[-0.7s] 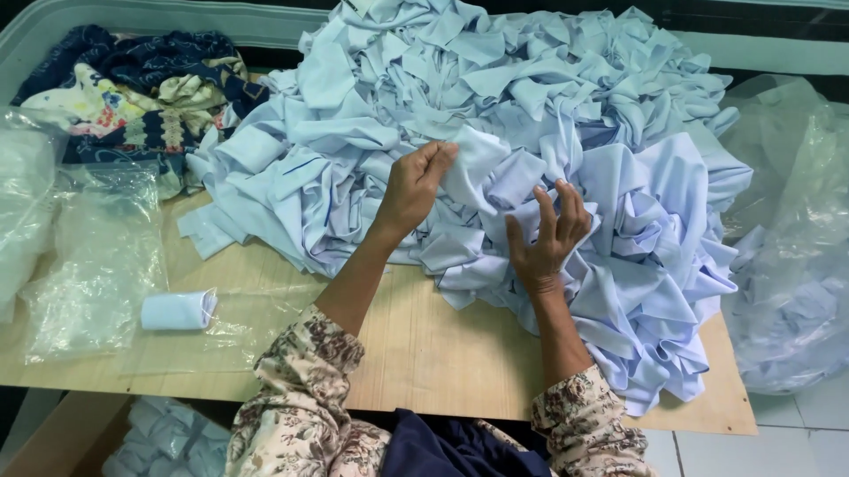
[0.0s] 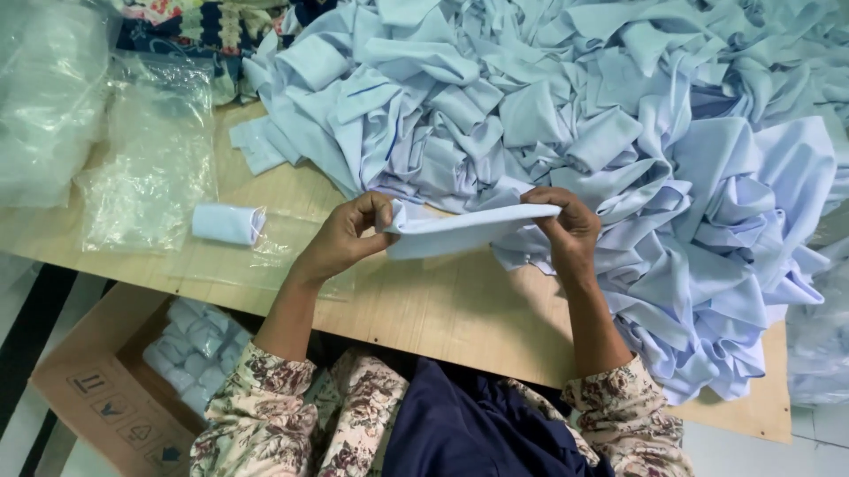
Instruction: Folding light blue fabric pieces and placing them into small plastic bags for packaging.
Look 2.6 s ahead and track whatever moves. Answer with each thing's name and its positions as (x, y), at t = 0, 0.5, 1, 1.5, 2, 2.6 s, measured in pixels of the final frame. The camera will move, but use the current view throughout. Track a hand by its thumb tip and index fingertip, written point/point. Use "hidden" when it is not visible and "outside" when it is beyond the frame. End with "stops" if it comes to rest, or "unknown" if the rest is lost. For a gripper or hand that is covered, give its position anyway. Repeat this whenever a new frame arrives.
light blue fabric piece: (467, 228) (456, 266) (462, 269) (459, 297) (466, 319) (465, 292)
left hand: (398, 237)/(386, 227) (348, 279)/(357, 270) (393, 305)/(400, 303) (390, 270)/(378, 259) (398, 286)/(394, 265) (404, 244)/(409, 234)
right hand: (532, 208)/(533, 202) (543, 295)/(523, 296) (508, 309)/(504, 304) (534, 270)/(543, 267) (547, 320)/(558, 313) (543, 265)/(545, 259)

